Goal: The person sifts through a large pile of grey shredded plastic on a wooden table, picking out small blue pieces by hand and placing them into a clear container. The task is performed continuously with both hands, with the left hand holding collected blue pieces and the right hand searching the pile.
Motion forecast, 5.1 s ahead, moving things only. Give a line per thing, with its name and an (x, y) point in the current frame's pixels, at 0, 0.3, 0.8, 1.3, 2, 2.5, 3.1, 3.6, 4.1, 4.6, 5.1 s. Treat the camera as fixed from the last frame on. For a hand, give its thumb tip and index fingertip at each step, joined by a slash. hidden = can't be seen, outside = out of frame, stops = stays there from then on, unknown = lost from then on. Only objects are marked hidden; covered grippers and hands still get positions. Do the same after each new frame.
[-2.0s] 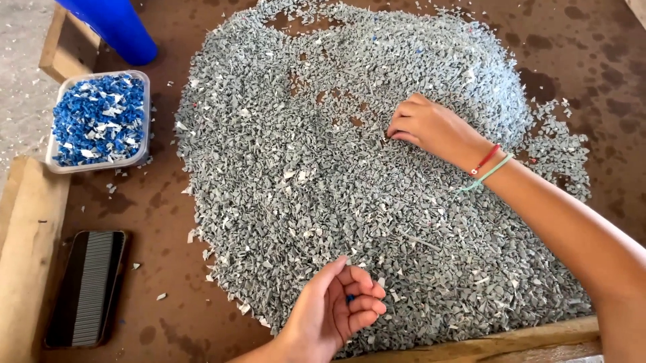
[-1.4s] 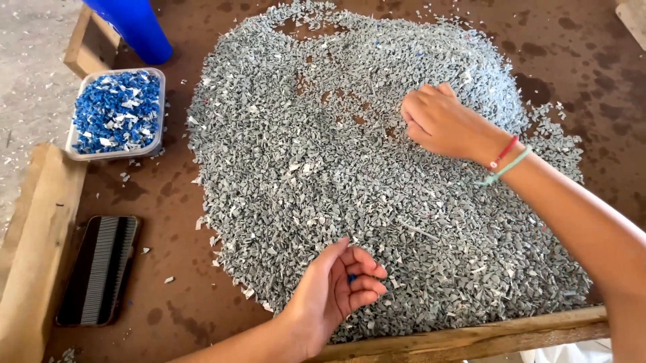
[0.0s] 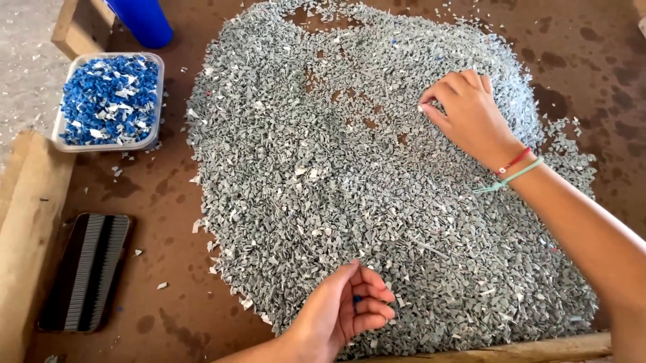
bunch of small blue plastic pieces: (357, 299) (357, 299) (354, 295) (354, 301) (355, 309) (353, 307) (347, 307) (338, 308) (332, 302) (340, 308) (356, 302)
left hand: (354, 259)/(383, 286) (355, 259)/(382, 284) (352, 254)/(379, 278) (369, 271)/(394, 289) (356, 263)/(386, 289) (351, 263)/(381, 289) (346, 264)/(371, 289) (334, 267)/(359, 292) (324, 262)/(351, 287) (332, 267)/(361, 294) (352, 258)/(383, 291)
right hand: (424, 110)/(426, 106) (417, 158)/(417, 156) (411, 229)/(396, 220) (392, 323)/(373, 310) (423, 211)/(401, 151) (417, 220)/(403, 158) (419, 269)/(385, 190) (472, 249)/(440, 183) (477, 244)/(445, 199) (478, 185)/(473, 177) (499, 176)/(493, 182)

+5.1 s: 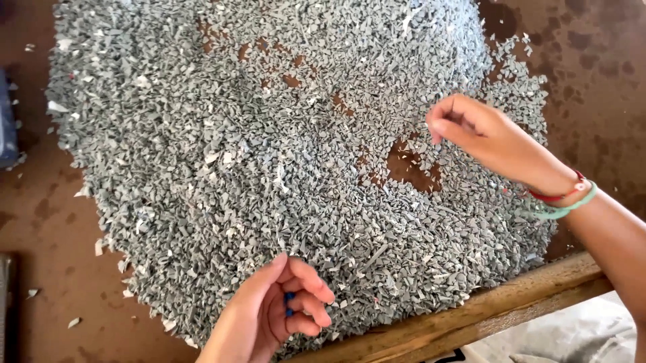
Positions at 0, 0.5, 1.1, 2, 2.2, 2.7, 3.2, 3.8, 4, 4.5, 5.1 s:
bunch of small blue plastic pieces: (289, 302) (296, 280) (341, 306) (321, 323) (317, 322) (319, 322) (319, 323) (325, 321) (318, 317) (311, 314) (318, 297)
left hand: (281, 253)/(319, 283) (289, 233)/(328, 254) (339, 261)/(372, 274) (324, 274)/(358, 302) (322, 272)/(355, 302) (322, 271)/(360, 302) (323, 272)/(362, 303) (326, 273)/(359, 285) (319, 268)/(356, 288) (307, 267)/(342, 286) (308, 250)/(348, 274)
right hand: (434, 128)/(430, 134) (422, 172)/(417, 182) (393, 333)/(359, 320) (402, 185)/(376, 116) (387, 178)/(374, 104) (386, 102)/(369, 90) (376, 121)/(380, 115) (350, 328)/(334, 306) (369, 232)/(347, 184) (402, 248)/(347, 181) (479, 151)/(457, 130)

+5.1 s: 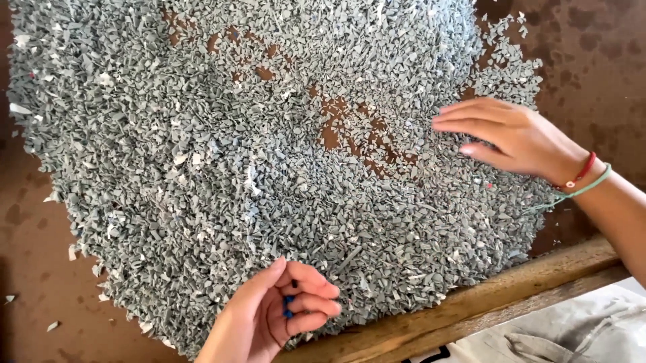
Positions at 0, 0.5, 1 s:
bunch of small blue plastic pieces: (288, 305) (336, 270) (393, 236)
left hand: (279, 256)/(319, 280) (324, 224)/(366, 238) (383, 193)/(425, 207)
right hand: (458, 149)/(435, 126) (470, 223)/(410, 173) (464, 145)/(447, 127)

